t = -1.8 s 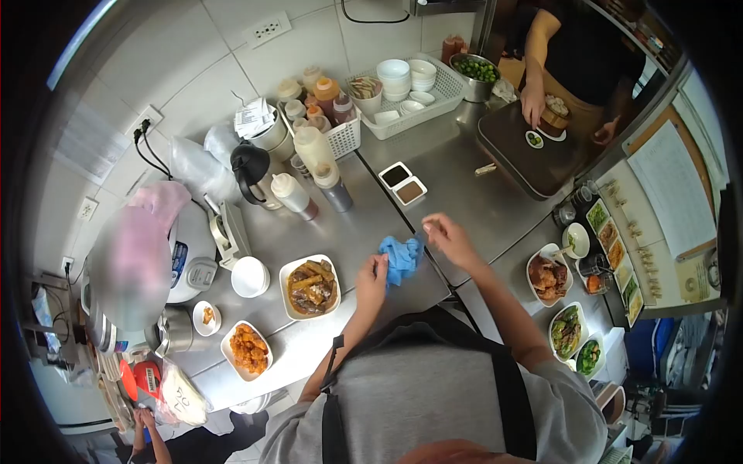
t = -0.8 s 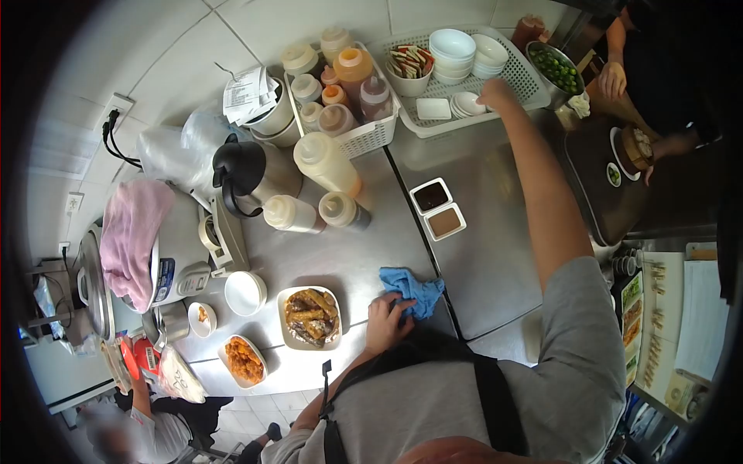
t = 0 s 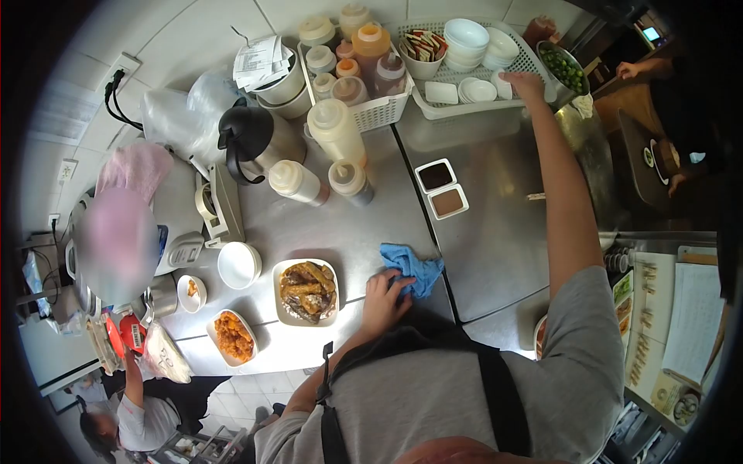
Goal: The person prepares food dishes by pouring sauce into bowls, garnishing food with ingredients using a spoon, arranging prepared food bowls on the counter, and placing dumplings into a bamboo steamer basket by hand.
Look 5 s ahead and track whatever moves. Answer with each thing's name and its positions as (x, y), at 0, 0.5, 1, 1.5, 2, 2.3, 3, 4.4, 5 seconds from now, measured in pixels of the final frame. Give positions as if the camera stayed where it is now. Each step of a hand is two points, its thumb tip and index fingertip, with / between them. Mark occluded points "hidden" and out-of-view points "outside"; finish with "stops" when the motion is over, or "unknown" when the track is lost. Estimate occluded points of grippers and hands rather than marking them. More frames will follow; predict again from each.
small round white sauce dish: (502, 84) (413, 141) (419, 140) stops
squeeze bottle of brown sauce: (354, 19) (354, 19) (354, 17) (390, 5) (479, 159) (474, 146) (486, 147) (358, 17) (358, 17)
wooden clothespin: (535, 196) (535, 196) (535, 196) (535, 196) (535, 196) (535, 196) (535, 196) (535, 196) (559, 204)
right hand: (498, 74)/(506, 79) (410, 160)/(418, 155) (338, 28)/(354, 5) outside (476, 183)/(470, 137) (480, 163)/(465, 135) (481, 146)/(464, 128) (377, 30)/(382, 14) (562, 219)/(565, 215)

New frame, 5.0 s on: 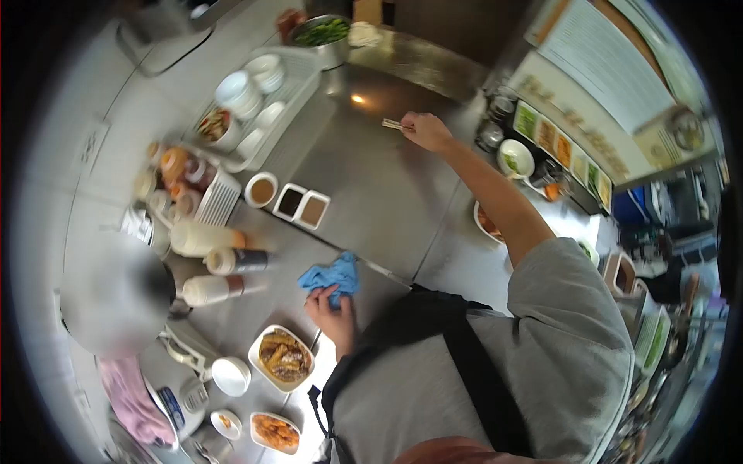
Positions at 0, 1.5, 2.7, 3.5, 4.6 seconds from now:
wooden clothespin: (395, 124) (565, 241) hidden (571, 239) (571, 239)
white-capped squeeze bottle of reddish oil: (211, 289) (211, 289) (200, 289) (468, 314) (612, 293)
left hand: (342, 297)/(335, 288) (373, 317)/(361, 309) (231, 281)/(201, 298) (514, 346)/(505, 309) (512, 356)/(513, 342)
right hand: (406, 132)/(407, 126) (573, 238)/(573, 215) (554, 244)/(552, 247) (501, 355)/(535, 318) (616, 307)/(624, 287)

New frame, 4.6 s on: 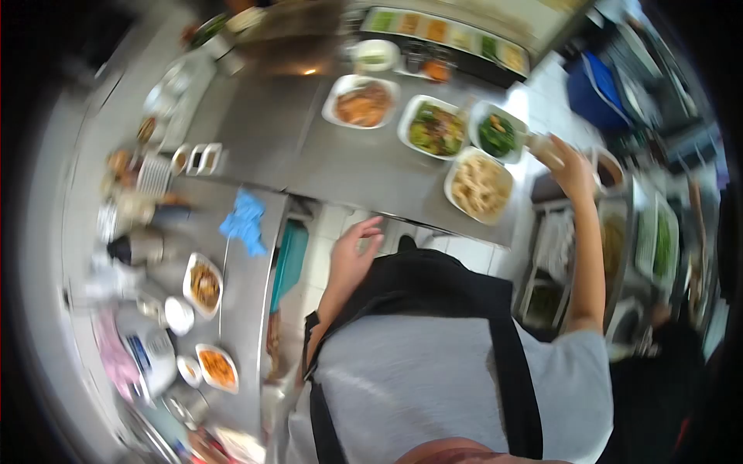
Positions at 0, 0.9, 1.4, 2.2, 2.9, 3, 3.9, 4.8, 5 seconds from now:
white-capped squeeze bottle of reddish oil: (543, 151) (147, 264) (157, 260) stops
white bowl of orange glazed chicken: (217, 368) (217, 368) (218, 366) (287, 125) (410, 78) (414, 76) (421, 65) (392, 62) (392, 58)
metal garnish spoon: hidden hidden hidden (462, 41) (462, 41) (462, 41) (462, 41) (448, 28) (445, 26)
left hand: (379, 238)/(377, 221) (224, 408)/(222, 404) (231, 382)/(236, 378) (250, 159)/(262, 154) (376, 86)/(386, 89) (381, 83)/(391, 86) (391, 71)/(398, 76) (361, 72)/(369, 72) (361, 68)/(371, 70)
right hand: (558, 168)/(553, 135) (153, 283)/(138, 260) (173, 277)/(158, 252) (440, 50)/(444, 52) (460, 53)/(455, 55) (470, 53)/(462, 53) (466, 51)/(461, 50) (423, 39)/(428, 39) (439, 24)/(442, 23)

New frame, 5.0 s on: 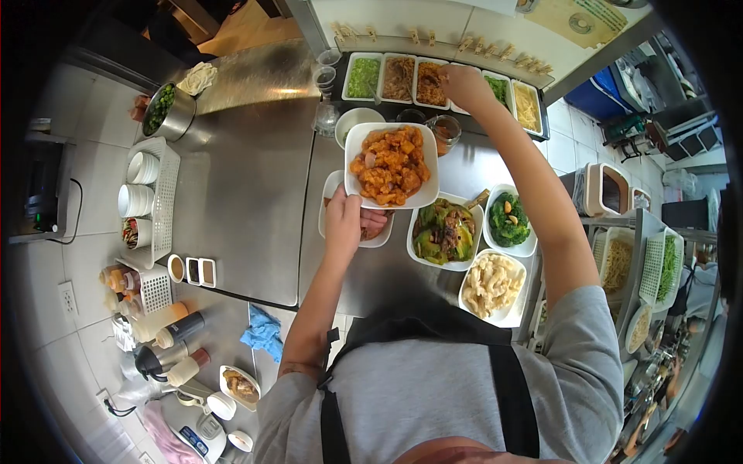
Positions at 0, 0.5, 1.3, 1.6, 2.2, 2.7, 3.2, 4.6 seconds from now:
white bowl of orange glazed chicken: (391, 165) (399, 139) (395, 138) (342, 193) (283, 277) (280, 272) (280, 272) (217, 140)
white bowl of roast chicken: (354, 212) (354, 212) (354, 212) (354, 212) (354, 212) (354, 212) (354, 212) (264, 122)
left hand: (355, 194)/(366, 186) (362, 163)/(372, 162) (355, 165)/(370, 171) (309, 233)/(321, 220) (274, 307)/(280, 295) (277, 339)/(262, 336) (245, 341)/(231, 340) (198, 159)/(204, 159)
right hand: (442, 82)/(445, 77) (471, 90)/(463, 89) (476, 102)/(471, 90) (444, 90)/(446, 92) (421, 196)/(416, 184) (309, 334)/(301, 327) (339, 247)/(335, 238) (271, 139)/(274, 139)

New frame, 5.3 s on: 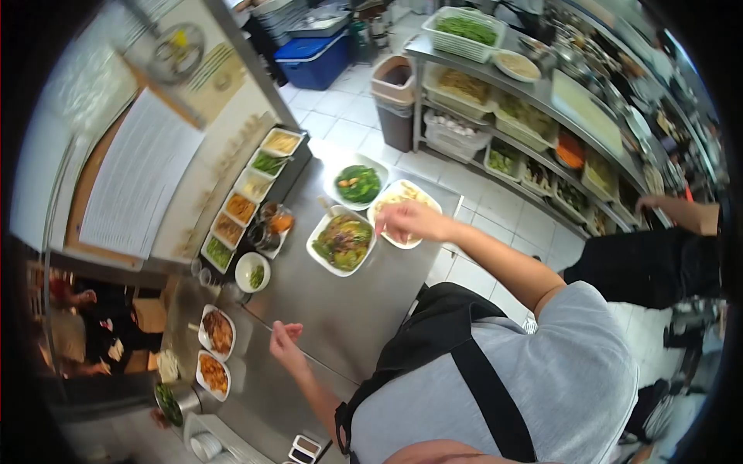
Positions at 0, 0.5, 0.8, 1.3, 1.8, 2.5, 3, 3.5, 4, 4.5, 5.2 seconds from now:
large bowl of fried rice: (515, 65) (515, 65) (515, 65) (508, 67) (413, 130) (312, 350) (291, 344) (287, 346) (277, 359) stops
white bowl of braised eggplant: outside outside outside outside outside outside (291, 420) (250, 394) stops
left hand: (276, 323)/(291, 322) (300, 310)/(302, 300) (348, 270)/(343, 263) (398, 267)/(391, 254) (444, 410)/(430, 395) outside (316, 444)/(309, 439) (262, 419)/(265, 422) outside outside outside
right hand: (382, 215)/(380, 233) (515, 94)/(517, 93) (526, 80)/(516, 84) (514, 77)/(509, 75) (462, 122)/(445, 121) (340, 334)/(330, 336) (317, 331)/(307, 328) (313, 329)/(305, 324) (334, 372)/(338, 369) outside outside

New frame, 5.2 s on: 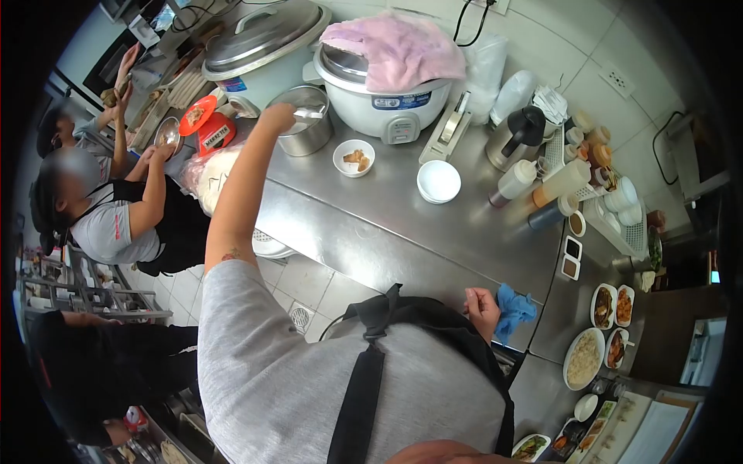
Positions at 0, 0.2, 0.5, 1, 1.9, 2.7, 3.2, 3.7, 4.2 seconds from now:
white plastic rice paddle: (298, 114) (288, 115) (272, 100) (574, 279) (615, 369) (610, 373) (611, 369) (624, 374) (611, 363)
left hand: (289, 118)/(292, 116) (273, 105)/(269, 111) (264, 124)/(258, 119) (508, 288)/(513, 279) (577, 341)/(580, 328) (577, 344)/(571, 331) (565, 329)/(559, 321) (562, 328)/(559, 323) (558, 334)/(556, 329)
right hand: (470, 291)/(469, 294) (477, 299)/(475, 301) (475, 305)/(472, 307) (532, 312)/(550, 298) (599, 384)/(604, 368) (589, 385)/(596, 373) (600, 378)/(603, 366) (610, 384)/(613, 373) (593, 370)/(596, 358)

